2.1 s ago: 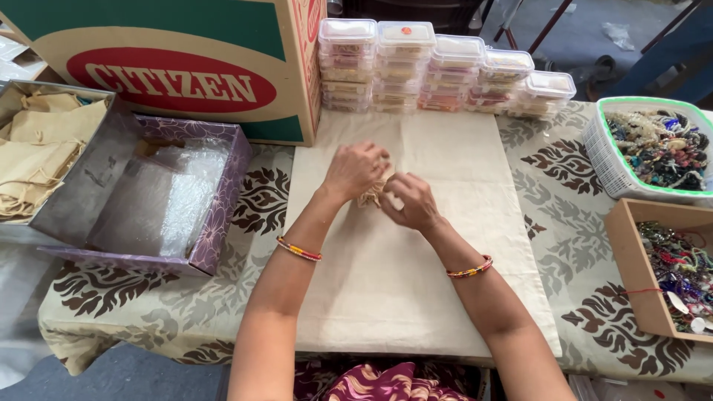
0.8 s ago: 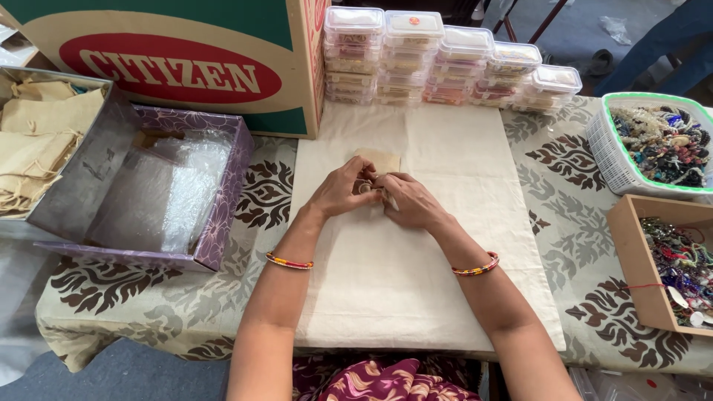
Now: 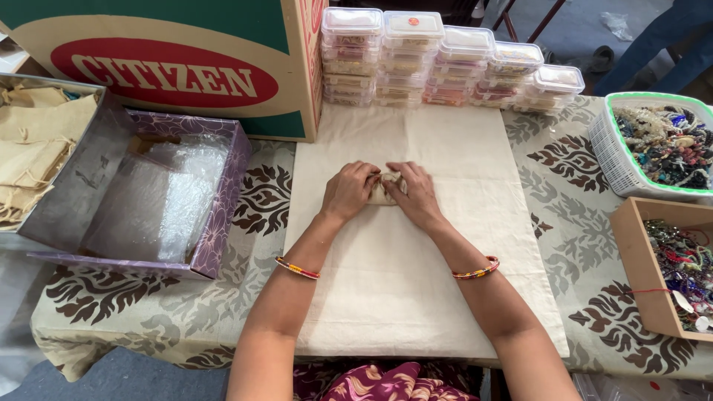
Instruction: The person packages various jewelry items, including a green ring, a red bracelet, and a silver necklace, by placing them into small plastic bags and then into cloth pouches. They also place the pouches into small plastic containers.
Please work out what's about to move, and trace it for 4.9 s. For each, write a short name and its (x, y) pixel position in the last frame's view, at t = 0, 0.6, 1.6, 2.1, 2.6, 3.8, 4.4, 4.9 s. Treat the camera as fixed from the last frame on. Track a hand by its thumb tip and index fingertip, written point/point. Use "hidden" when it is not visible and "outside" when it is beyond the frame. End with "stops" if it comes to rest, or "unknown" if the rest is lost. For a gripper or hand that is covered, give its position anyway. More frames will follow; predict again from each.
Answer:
beige cloth drawstring pouch: (383, 188) (384, 188) (387, 192) (388, 190) (389, 191) (437, 152) (402, 186) (405, 179)
small clear lidded plastic container: hidden hidden hidden hidden hidden (397, 183) (365, 160) (384, 169)
left hand: (376, 177)/(376, 170) (381, 186)/(380, 167) (372, 186)/(384, 190) (375, 185)/(385, 191) (374, 184)/(385, 187) (398, 186)/(388, 147) (369, 177)/(369, 166) (378, 188)/(376, 158)

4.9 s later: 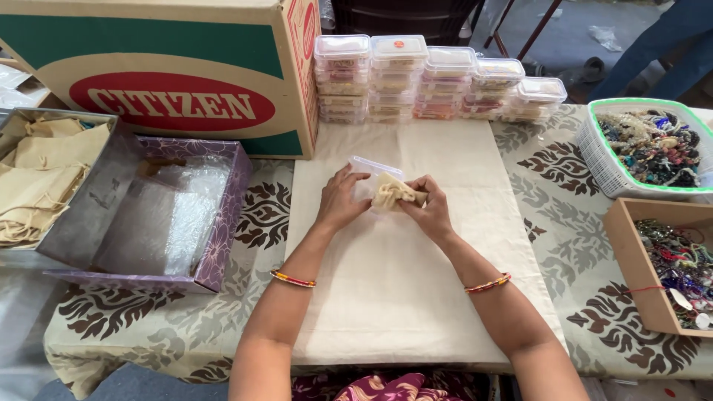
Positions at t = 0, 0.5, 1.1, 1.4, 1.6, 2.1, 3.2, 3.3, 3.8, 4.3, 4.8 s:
small clear lidded plastic container: (373, 183) (393, 185) (390, 193) stops
left hand: (369, 201)/(365, 173) (383, 211)/(381, 179) (369, 201)/(377, 194) (377, 207)/(375, 205) (376, 204)/(373, 202) (375, 222)/(372, 204) (379, 206)/(375, 183) (379, 206)/(376, 184) (377, 197)/(379, 181) (382, 201)/(368, 166) (385, 217)/(376, 165)
right hand: (401, 199)/(411, 190) (408, 200)/(405, 191) (402, 204)/(399, 200) (394, 215)/(397, 212) (383, 217)/(396, 212) (386, 218)/(391, 207) (399, 207)/(412, 170) (398, 208)/(410, 169) (398, 202)/(399, 182) (418, 181)/(414, 163) (410, 186)/(416, 167)

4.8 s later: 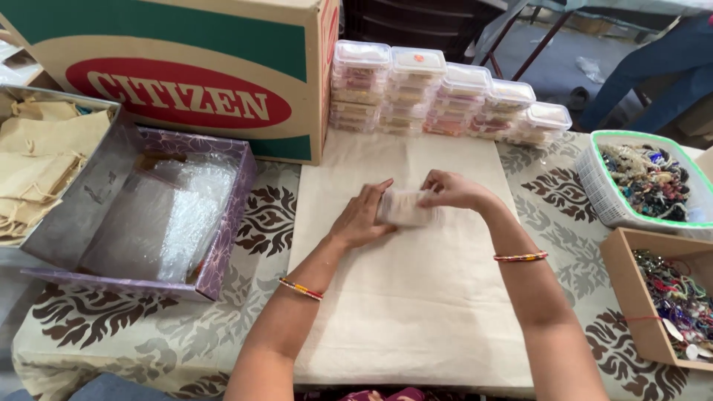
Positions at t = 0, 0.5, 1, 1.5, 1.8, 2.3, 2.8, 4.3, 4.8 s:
small clear lidded plastic container: (407, 208) (491, 70) (471, 68) (463, 70) stops
black and silver beaded necklace: hidden hidden hidden hidden hidden hidden (668, 247) (387, 233) (393, 228)
left hand: (397, 232)/(391, 180) (396, 234)/(393, 181) (398, 232)/(396, 186) (396, 234)/(394, 201) (392, 233)/(389, 206) (390, 231)/(386, 210) (390, 230)/(385, 210) (397, 236)/(403, 221) (394, 218)/(396, 212)
right hand: (421, 202)/(425, 184) (501, 77)/(507, 66) (477, 84)/(483, 66) (642, 173)/(653, 172) (647, 271)/(651, 257) (628, 251)/(640, 244) outside (514, 174)/(517, 165) (701, 227)/outside

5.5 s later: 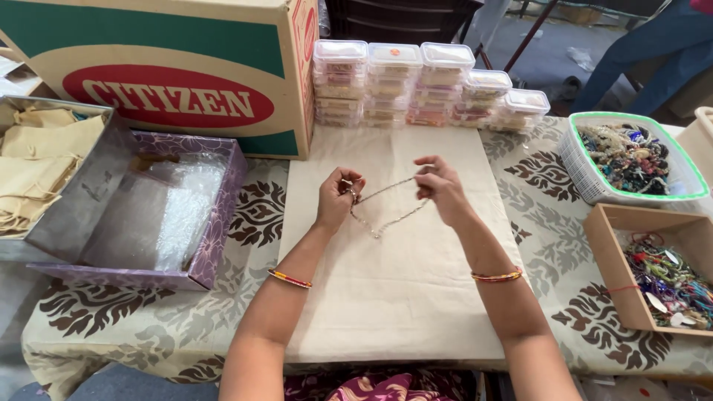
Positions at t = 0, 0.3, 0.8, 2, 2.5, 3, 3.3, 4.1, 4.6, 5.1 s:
black and silver beaded necklace: (381, 212) (389, 204) (379, 202) (389, 203) (380, 191) (393, 206) (388, 197) (394, 199) (380, 184) (384, 189)
left hand: (365, 182)/(361, 180) (361, 179)/(365, 180) (356, 177)/(371, 181) (385, 193)/(389, 198) (381, 183)/(387, 177) (385, 195)/(393, 195) (385, 186)/(392, 179) (387, 200)/(395, 192) (379, 188)/(386, 172) (378, 196)/(382, 182)
right hand: (416, 179)/(413, 165) (420, 174)/(424, 160) (391, 187)/(393, 182) (397, 190)/(397, 188) (383, 206)/(386, 202) (400, 187)/(403, 186) (395, 191)/(392, 191) (405, 181)/(409, 180) (386, 199)/(385, 189) (389, 195)/(390, 189)

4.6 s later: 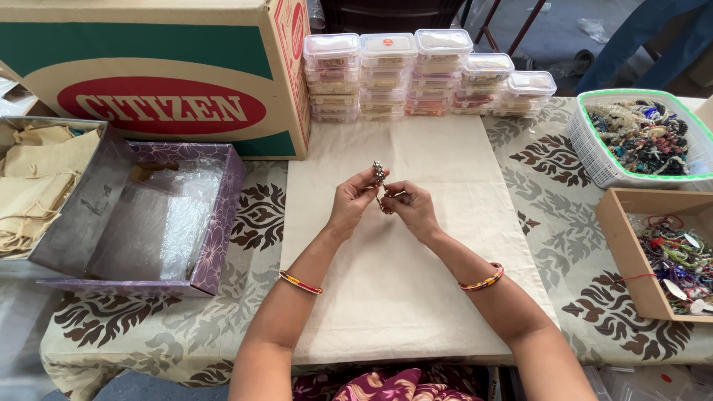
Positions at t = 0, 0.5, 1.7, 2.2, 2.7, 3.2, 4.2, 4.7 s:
black and silver beaded necklace: (380, 184) (384, 189) (381, 184) (378, 194) (382, 194) (389, 192) (396, 185) (398, 185)
left hand: (379, 188)/(384, 171) (378, 196)/(382, 182) (382, 193)/(386, 184) (380, 203)/(381, 197) (380, 198)/(382, 192) (385, 198)/(387, 189) (188, 231)/(168, 221) (160, 180)/(154, 154)
right hand: (387, 199)/(386, 189) (389, 194)/(389, 189) (386, 201)/(391, 196) (385, 201)/(386, 179) (388, 197)/(389, 190) (392, 196)/(390, 185) (400, 182)/(399, 174) (402, 182)/(400, 174)

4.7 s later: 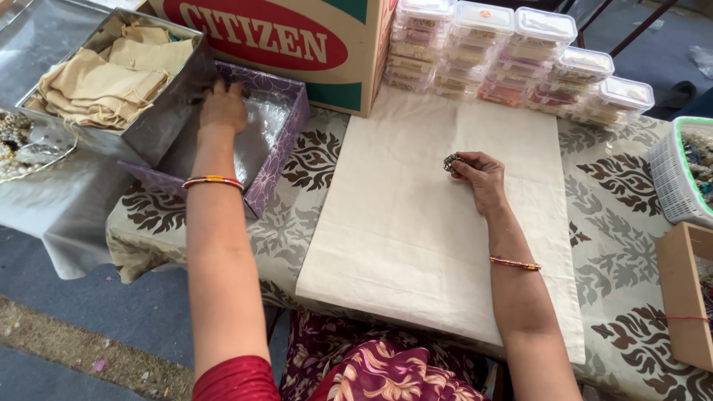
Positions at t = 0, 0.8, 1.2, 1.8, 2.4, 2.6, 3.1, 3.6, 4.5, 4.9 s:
black and silver beaded necklace: (451, 164) (450, 164) (451, 165) (482, 149) (479, 151) (478, 151) (476, 151) (441, 171) (457, 156) (426, 171)
small clear plastic bag: hidden (236, 76) (369, 130) (423, 167) (444, 147) (428, 171) (433, 171) (428, 174) (433, 172) (431, 168)
left hand: (237, 104)/(237, 79) (267, 77)/(278, 51) (402, 165)/(410, 164) (420, 164)/(417, 145) (439, 181)/(424, 157) (425, 191)/(420, 165) (423, 180)/(410, 137) (427, 163)/(424, 162) (431, 166)/(428, 162) (427, 159)/(427, 137)
right hand: (456, 161)/(457, 153) (454, 162)/(454, 155) (455, 163)/(456, 156) (486, 149)/(491, 144) (483, 151)/(488, 146) (482, 150)/(486, 145) (480, 151)/(485, 145) (447, 173)/(447, 161) (457, 158)/(463, 147) (430, 176)/(429, 162)

